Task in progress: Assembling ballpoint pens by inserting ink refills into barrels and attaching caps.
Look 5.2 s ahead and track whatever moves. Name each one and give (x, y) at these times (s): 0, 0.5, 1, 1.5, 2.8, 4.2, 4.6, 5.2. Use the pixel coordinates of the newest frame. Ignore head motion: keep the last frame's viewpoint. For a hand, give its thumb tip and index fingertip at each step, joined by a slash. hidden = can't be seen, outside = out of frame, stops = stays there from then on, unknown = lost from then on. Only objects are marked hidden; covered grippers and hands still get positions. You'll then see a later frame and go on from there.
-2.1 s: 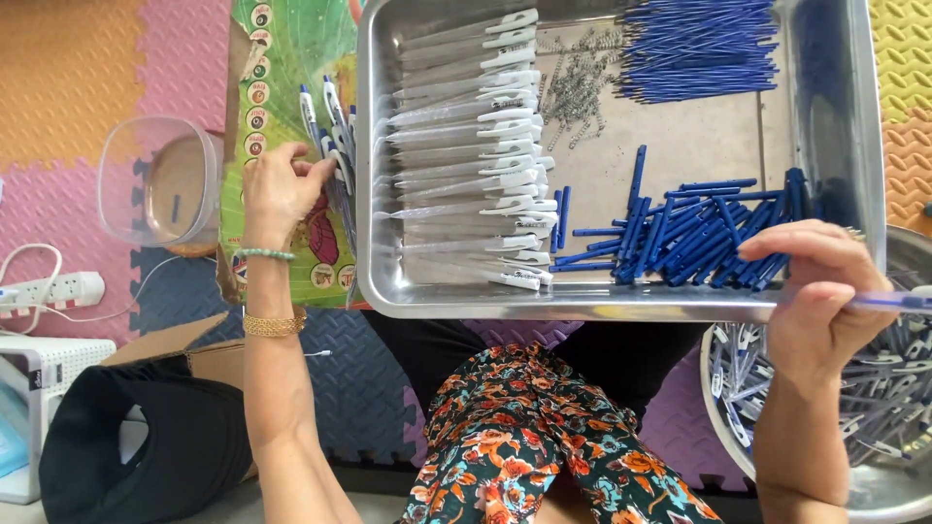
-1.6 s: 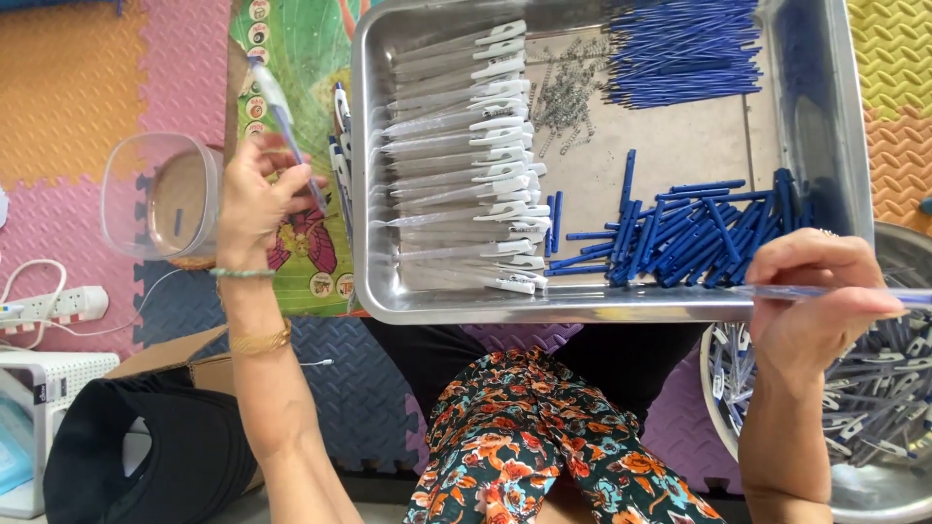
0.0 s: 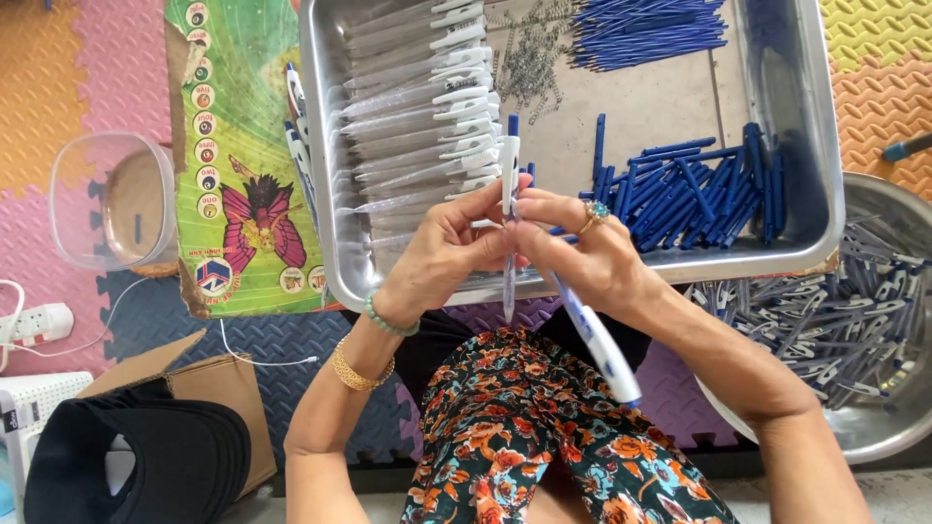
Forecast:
blue and white ballpoint pen: (580, 316) (660, 113) (866, 39) (704, 44) (757, 100) hidden hidden (644, 211)
clear pen barrel with white clip: (510, 223) (537, 254) (504, 283) (501, 230) (407, 203) hidden hidden hidden
clear pen barrel with white clip: hidden hidden hidden hidden hidden (301, 160) (293, 171) (471, 220)
blue pen plunger tube: (513, 127) (579, 162) (760, 82) hidden hidden hidden hidden hidden
blue pen plunger tube: hidden hidden hidden hidden hidden hidden (282, 112) (473, 139)
thin blue ink refill: hidden hidden (572, 148) (592, 105) hidden hidden hidden hidden
left hand: (519, 230)/(520, 171) (537, 278)/(556, 191) (505, 295)/(544, 196) (511, 231)/(554, 151) (410, 213)/(370, 174) (316, 175)/(289, 157) (299, 171)/(293, 160) (479, 243)/(479, 183)
right hand: (521, 245)/(517, 236) (577, 152)/(563, 174) (814, 23)/(796, 39) (661, 67)/(623, 62) (751, 17)/(717, 28) unknown

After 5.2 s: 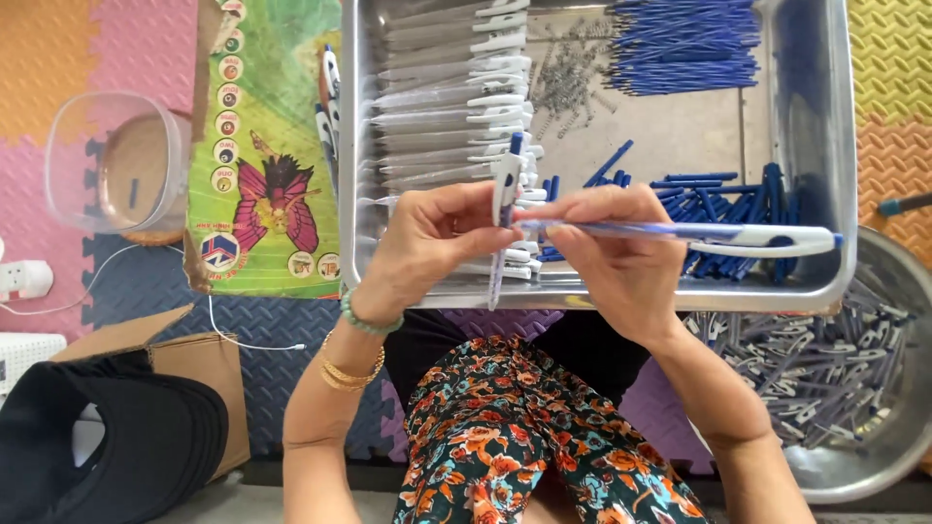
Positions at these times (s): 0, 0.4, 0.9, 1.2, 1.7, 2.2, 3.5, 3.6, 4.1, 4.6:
blue and white ballpoint pen: (684, 234) (681, 247) (594, 332) (781, 181) (638, 130) (669, 116) hidden hidden (783, 151) (728, 105)
clear pen barrel with white clip: (502, 223) (522, 232) (525, 235) (535, 249) (541, 273) (513, 287) hidden hidden (471, 200) hidden
blue pen plunger tube: (515, 143) (537, 149) (545, 145) (574, 168) (589, 199) hidden hidden hidden hidden hidden
thin blue ink refill: hidden hidden hidden hidden hidden (567, 207) hidden hidden hidden (716, 115)
left hand: (507, 246)/(514, 187) (529, 246)/(529, 192) (538, 242)/(536, 197) (550, 262)/(557, 215) (547, 287)/(571, 204) (521, 297)/(561, 209) (548, 20)/(546, 27) (548, 27)/(559, 21) (468, 211)/(480, 196) (312, 141)/(317, 110)
right hand: (551, 239)/(582, 218) (547, 226)/(571, 216) (539, 247)/(544, 252) (644, 168)/(617, 171) (597, 179)/(585, 195) (665, 168)/(649, 180) (764, 37)/(737, 84) (772, 29)/(747, 85) (776, 63)/(754, 91) (699, 156)/(688, 125)

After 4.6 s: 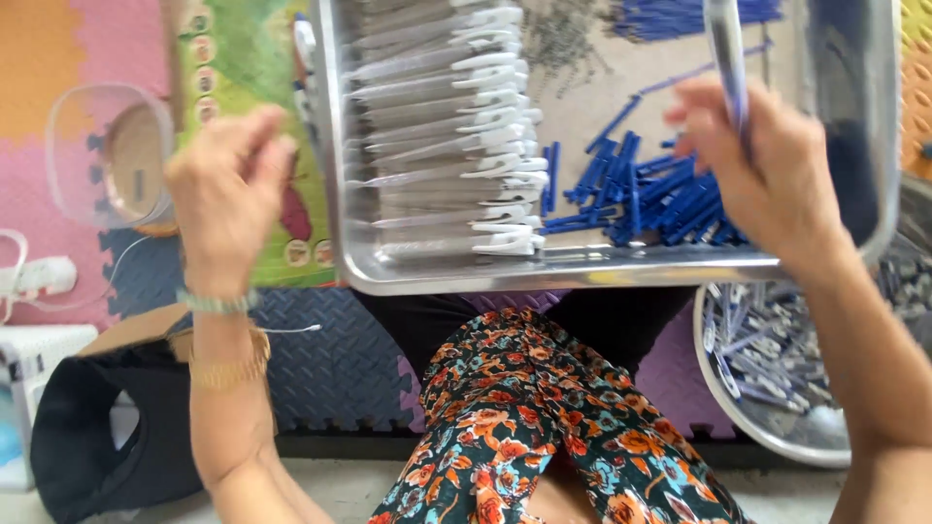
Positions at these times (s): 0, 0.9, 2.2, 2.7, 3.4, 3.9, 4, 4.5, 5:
blue and white ballpoint pen: (731, 65) (810, 180) (711, 236) (642, 340) (695, 72) (857, 70) (870, 76) (726, 66) (752, 85)
clear pen barrel with white clip: hidden (271, 117) (535, 241) (536, 243) (548, 268) (545, 282) (546, 282) (543, 277) (509, 87)
blue pen plunger tube: hidden (205, 7) (547, 154) (553, 153) (601, 172) (732, 99) (756, 89) hidden hidden
thin blue ink refill: hidden hidden hidden hidden hidden (628, 180) (625, 178) (620, 162) hidden
left hand: (281, 143)/(282, 109) (286, 118)/(253, 48) (543, 256)/(542, 196) (546, 255)/(544, 200) (555, 288)/(572, 200) (558, 293)/(588, 212) (558, 291)/(586, 211) (556, 284)/(583, 199) (506, 84)/(548, 58)
right hand: (700, 126)/(687, 92) (787, 184)/(720, 188) (564, 227)/(584, 215) (575, 271)/(569, 243) (630, 112)/(634, 136) (808, 51)/(779, 64) (836, 39)/(804, 53) (653, 134)/(616, 120) outside

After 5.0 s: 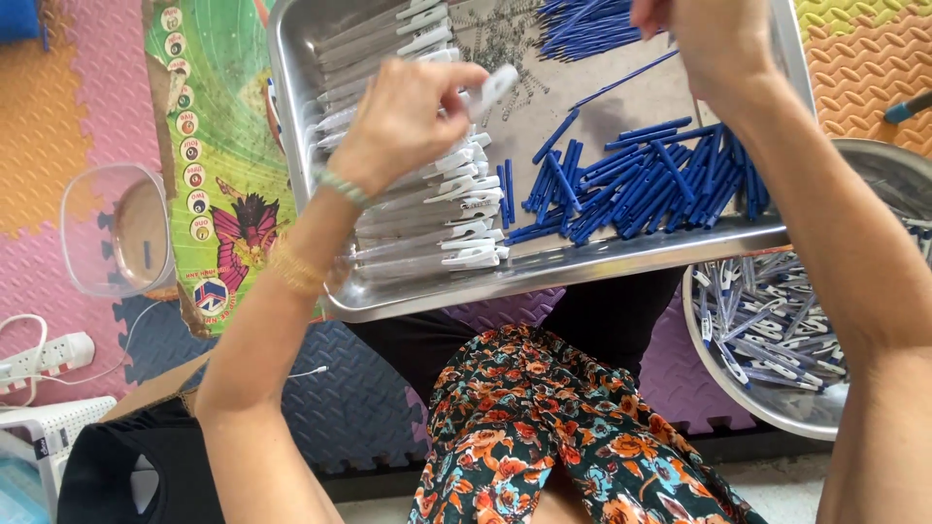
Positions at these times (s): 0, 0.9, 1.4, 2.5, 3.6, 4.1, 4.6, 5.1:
blue and white ballpoint pen: (678, 77) (728, 90) (746, 61) (536, 93) (590, 103) (663, 171) (621, 211) (631, 207)
clear pen barrel with white clip: (459, 112) (408, 195) hidden hidden hidden hidden hidden hidden
clear pen barrel with white clip: hidden hidden hidden (290, 140) (308, 159) (347, 202) (472, 245) (480, 243)
blue pen plunger tube: hidden hidden hidden (276, 92) (293, 75) (298, 112) (460, 164) (469, 162)
left hand: (455, 110)/(490, 80) (420, 192)/(435, 181) (414, 239)/(419, 202) (304, 170)/(287, 146) (305, 161)/(300, 146) (357, 215)/(343, 168) (476, 266)/(479, 211) (494, 261)/(480, 206)
right hand: outside/(635, 0) outside/(666, 5) (687, 87)/(669, 52) (513, 163)/(504, 138) (558, 151)/(537, 140) (584, 190)/(578, 226) (508, 237)/(528, 211) (511, 226)/(530, 215)

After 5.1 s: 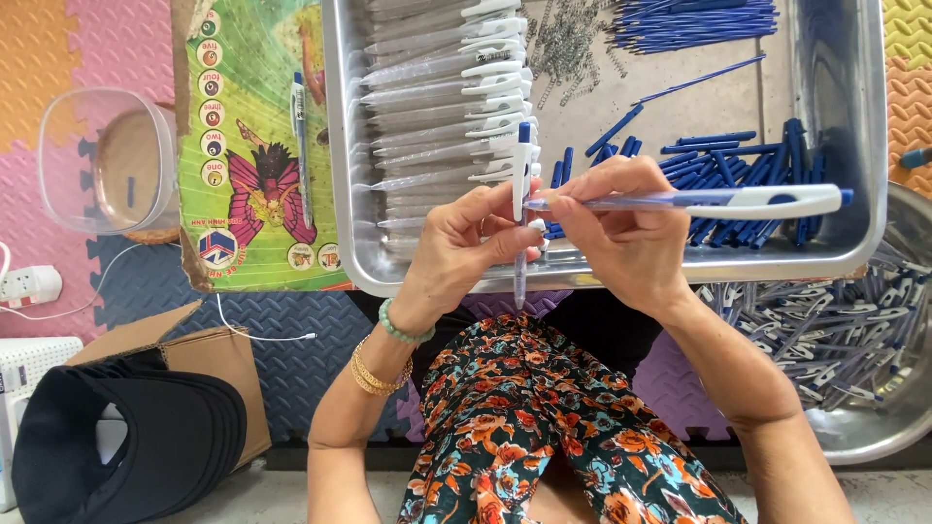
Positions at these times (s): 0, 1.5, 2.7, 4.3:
blue and white ballpoint pen: (693, 201) (745, 19) (647, 58) (827, 24)
clear pen barrel with white clip: (521, 218) (528, 264) (510, 70) outside
blue pen plunger tube: (524, 131) (638, 114) hidden hidden
left hand: (535, 239)/(526, 180) (539, 285)/(560, 198) (526, 50)/(525, 68) outside
right hand: (559, 205)/(583, 196) (687, 44)/(687, 64) (611, 70)/(587, 99) outside/(762, 4)

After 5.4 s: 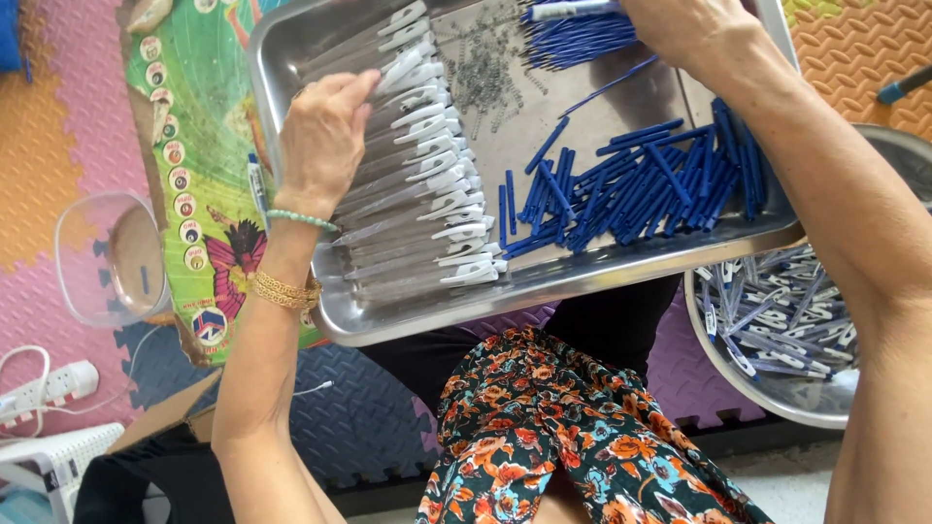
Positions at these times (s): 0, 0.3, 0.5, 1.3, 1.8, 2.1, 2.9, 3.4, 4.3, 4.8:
blue and white ballpoint pen: hidden hidden (636, 106) (659, 1) (623, 208) (606, 228) (582, 213) (531, 237) (635, 214) (432, 114)
clear pen barrel with white clip: (371, 93) (334, 84) stops
blue and white ballpoint pen: (261, 201) (261, 201) (245, 220) (173, 219) (431, 265) (444, 273) (472, 243) (494, 270) (475, 263) (494, 290)
left hand: (360, 106)/(373, 69) (267, 164)/(250, 117) (283, 231)/(273, 199) (237, 240)/(206, 203) (452, 270)/(459, 220) (465, 274)/(468, 223) (457, 267)/(449, 225) (432, 261)/(432, 223) (467, 262)/(467, 218) (430, 275)/(421, 199)

